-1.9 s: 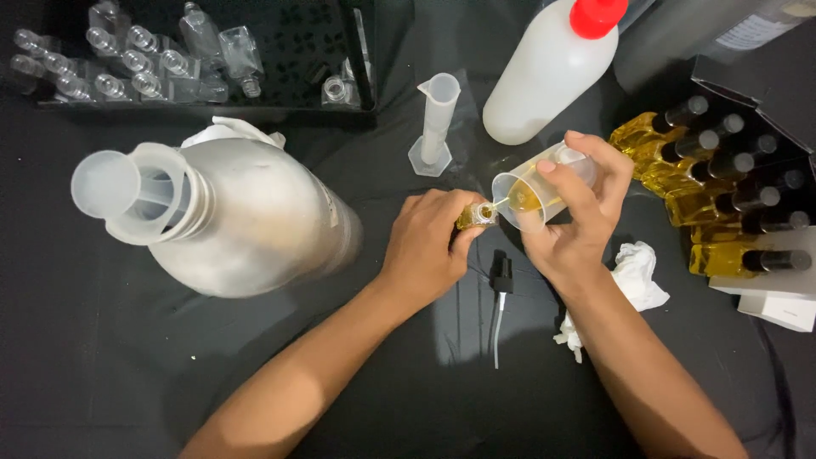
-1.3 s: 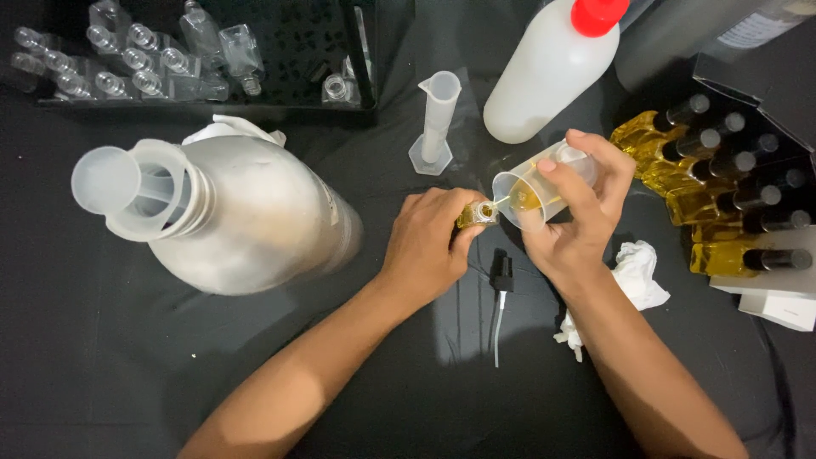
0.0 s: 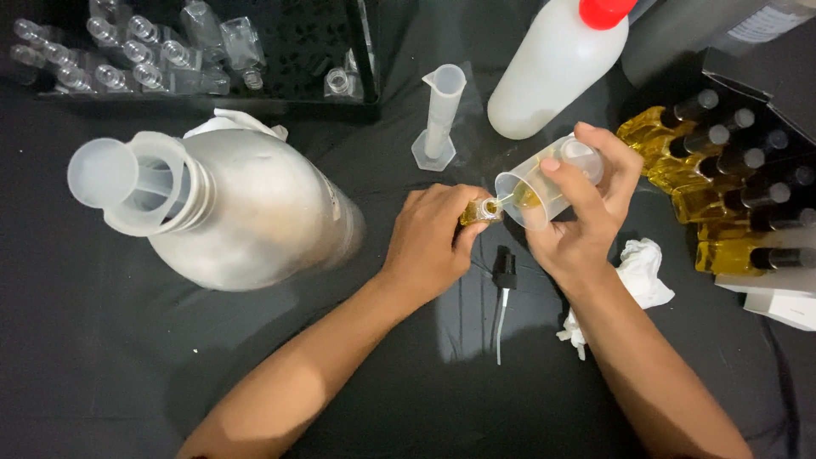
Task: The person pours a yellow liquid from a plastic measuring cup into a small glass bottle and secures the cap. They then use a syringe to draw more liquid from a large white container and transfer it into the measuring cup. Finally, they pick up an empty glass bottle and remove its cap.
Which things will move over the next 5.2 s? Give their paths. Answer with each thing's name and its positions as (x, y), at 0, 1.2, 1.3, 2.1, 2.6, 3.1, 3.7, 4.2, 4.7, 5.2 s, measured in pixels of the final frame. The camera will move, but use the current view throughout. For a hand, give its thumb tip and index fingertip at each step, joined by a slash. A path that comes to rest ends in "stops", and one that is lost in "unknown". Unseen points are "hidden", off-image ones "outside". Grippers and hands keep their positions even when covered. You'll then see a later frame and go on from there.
clear plastic measuring cup: (547, 182) (545, 184) (545, 184) (546, 185) (546, 185) (547, 185) (546, 183) (539, 172) (532, 199) (525, 209)
left hand: (484, 224)/(487, 203) (484, 224)/(486, 202) (483, 224)/(486, 202) (482, 225)/(486, 203) (483, 226)/(487, 204) (482, 225)/(485, 201) (482, 227)/(485, 202) (484, 225)/(485, 200) (483, 223)/(487, 201) (493, 215)/(499, 159)
right hand: (538, 178)/(542, 162) (533, 180)/(540, 166) (534, 180)/(536, 168) (536, 179)/(538, 168) (539, 180)/(538, 170) (538, 181)/(538, 171) (524, 176)/(559, 146) (510, 208)/(536, 153) (519, 238)/(516, 183) (514, 249)/(507, 192)

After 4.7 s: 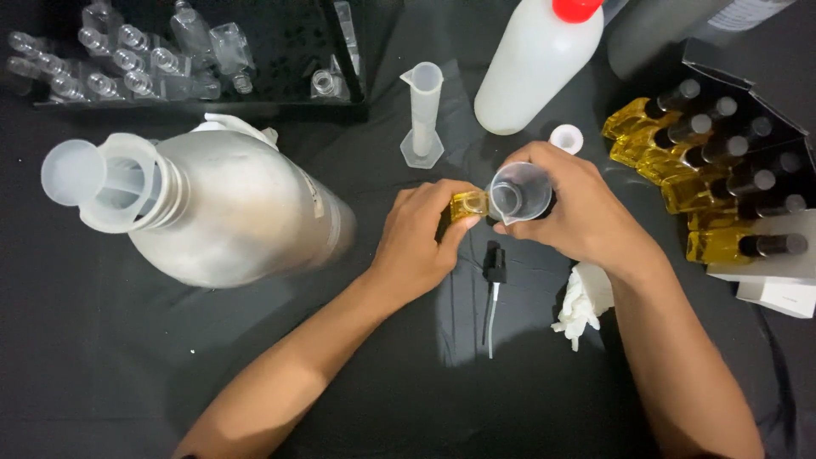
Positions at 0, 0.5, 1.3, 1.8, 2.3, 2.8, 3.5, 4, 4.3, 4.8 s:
clear plastic measuring cup: (519, 194) (512, 204) (518, 203) (579, 165) (538, 201) (534, 202) (550, 182) (586, 162) (592, 179) (598, 181)
small glass bottle of yellow liquid: (468, 205) (469, 198) (479, 204) (487, 208) (494, 228) (491, 231) (496, 222) (499, 226) (502, 231) (505, 234)
left hand: (471, 218)/(475, 196) (476, 209)/(482, 155) (480, 216)/(493, 159) (498, 227)/(487, 190) (498, 230)/(510, 196) (499, 234)/(505, 201) (508, 248)/(503, 203) (512, 251)/(506, 212) (515, 255)/(509, 219) (517, 258)/(509, 220)
right hand: (508, 233)/(502, 178) (502, 243)/(494, 188) (506, 245)/(496, 184) (534, 206)/(567, 148) (520, 236)/(516, 190) (526, 236)/(516, 190) (527, 227)/(537, 166) (545, 175)/(592, 107) (565, 161)/(600, 122) (561, 168)/(590, 141)

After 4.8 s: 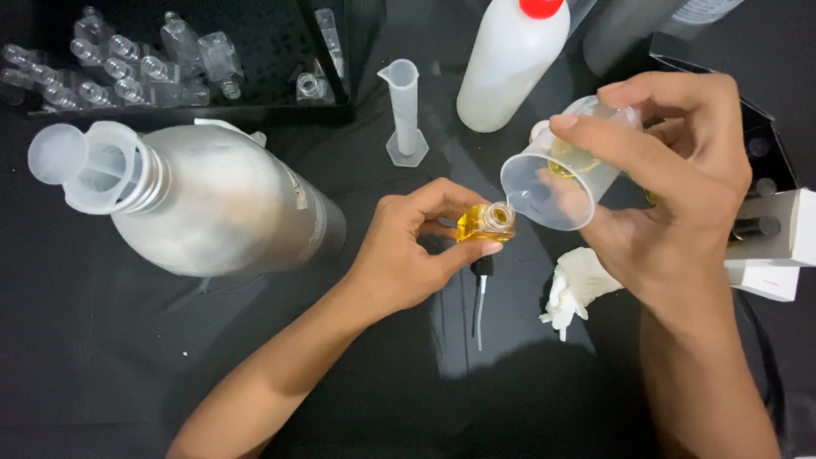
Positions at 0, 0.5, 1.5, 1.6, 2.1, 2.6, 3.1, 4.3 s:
left hand: (497, 246)/(489, 210) (497, 246)/(488, 213) (500, 247)/(494, 213) (501, 249)/(494, 214) (501, 248)/(494, 217) (504, 250)/(494, 214) (504, 249)/(494, 213) (481, 240)/(475, 219)
right hand: (533, 155)/(558, 127) (538, 152)/(554, 134) (533, 155)/(548, 139) (538, 154)/(547, 139) (533, 158)/(549, 141) (534, 157)/(550, 140) (536, 154)/(552, 133) (474, 206)/(557, 104)

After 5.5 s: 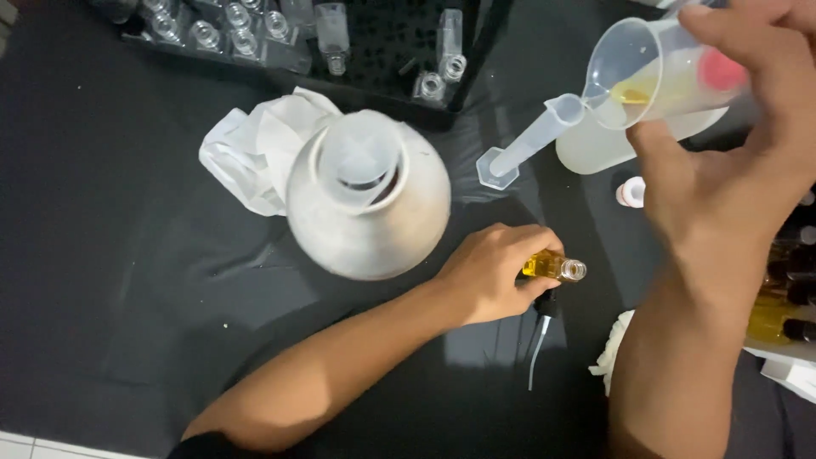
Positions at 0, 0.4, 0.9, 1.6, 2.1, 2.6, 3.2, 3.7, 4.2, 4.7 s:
clear plastic measuring cup: (663, 74) (675, 70) (676, 71) (741, 188) (641, 240) (663, 248) stops
small glass bottle of yellow liquid: (551, 265) (552, 267) (551, 268) (550, 267) (552, 270) (552, 270) (550, 270) (566, 272) (562, 250) (562, 245)
black spray cap with dip tube: (546, 305) (546, 305) (546, 305) (546, 305) (546, 305) (546, 305) (701, 337) (773, 308) (724, 272) (710, 244)
left hand: (549, 285)/(553, 258) (551, 285)/(554, 259) (550, 284)/(552, 259) (545, 286)/(553, 261) (524, 293)/(542, 250) (488, 331)/(495, 296) (573, 297)/(567, 270) (595, 301)/(589, 273) (587, 272)/(587, 246) (587, 270)/(586, 233)
right hand: (647, 109)/(688, 26) (655, 104)/(693, 30) (648, 88)/(693, 31) (647, 185)/(774, 135) (585, 257)/(664, 197) (554, 312)/(583, 288) (686, 358)/(659, 298) (760, 333)/(772, 274) (705, 299)/(711, 252) (692, 272)/(697, 227)

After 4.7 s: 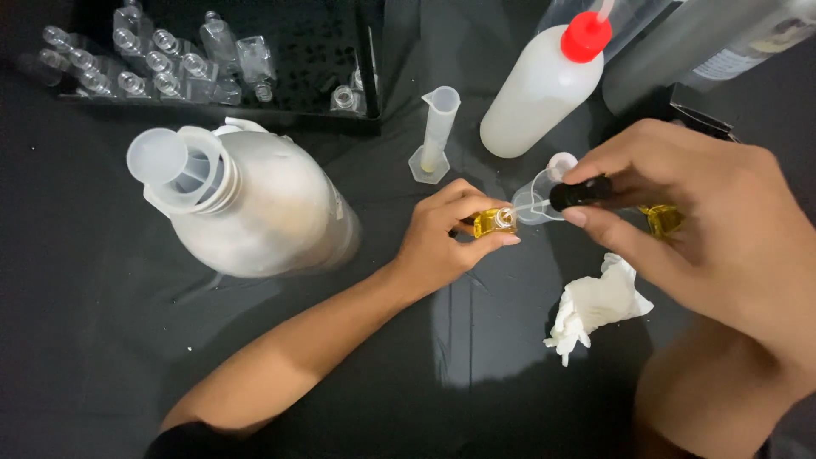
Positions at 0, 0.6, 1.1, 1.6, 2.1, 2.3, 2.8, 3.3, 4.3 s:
small glass bottle of yellow liquid: (493, 222) (491, 223) (489, 221) (485, 220) (479, 215) (474, 213) (480, 230) (481, 225) (476, 224)
black spray cap with dip tube: (580, 194) (515, 205) (517, 210) (509, 211) (501, 203) (497, 201) (510, 205) (501, 206) (496, 205)
left hand: (515, 241)/(509, 206) (513, 240)/(503, 214) (512, 237)/(499, 208) (511, 233)/(492, 218) (505, 227)/(497, 203) (490, 226)/(494, 195) (496, 233)/(502, 196) (500, 234)/(500, 193) (485, 226)/(495, 193)
right hand: (572, 222)/(567, 180) (519, 227)/(505, 204) (523, 228)/(510, 210) (519, 226)/(504, 211) (506, 222)/(495, 203) (493, 220)/(502, 209) (504, 217)/(524, 221) (495, 230)/(480, 179) (481, 228)/(481, 180)

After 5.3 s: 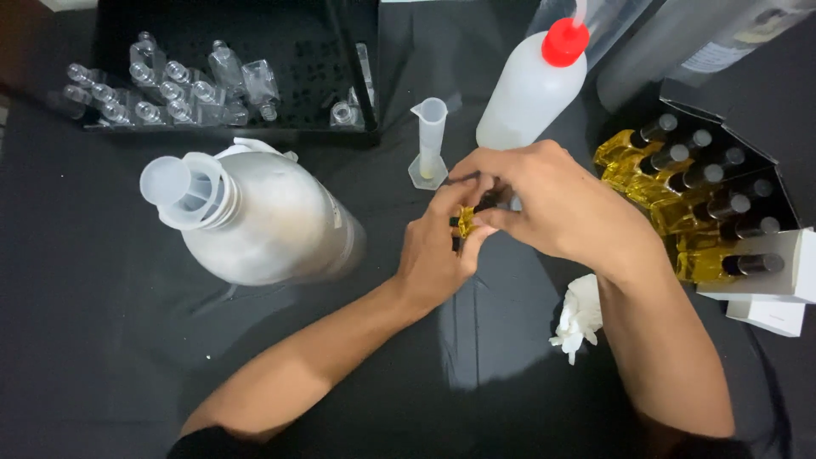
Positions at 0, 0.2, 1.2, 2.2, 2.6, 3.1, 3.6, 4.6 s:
small glass bottle of yellow liquid: (465, 222) (467, 218) (481, 218) (483, 224) (526, 198) (737, 149) (699, 147) (728, 206)
black spray cap with dip tube: (485, 200) (483, 194) (477, 194) (463, 184) (498, 167) outside (778, 47) outside
left hand: (485, 228)/(470, 183) (491, 227)/(455, 183) (498, 229)/(465, 193) (471, 221)/(455, 216) (457, 225)/(470, 223) (444, 222)/(479, 230) (447, 210)/(481, 229) (481, 213)/(489, 225)
right hand: (480, 218)/(454, 187) (481, 218)/(446, 169) (486, 184)/(463, 171) (495, 270)/(451, 163) (481, 190)/(460, 149) outside/(754, 99) (814, 44)/(779, 11) outside/(732, 206)

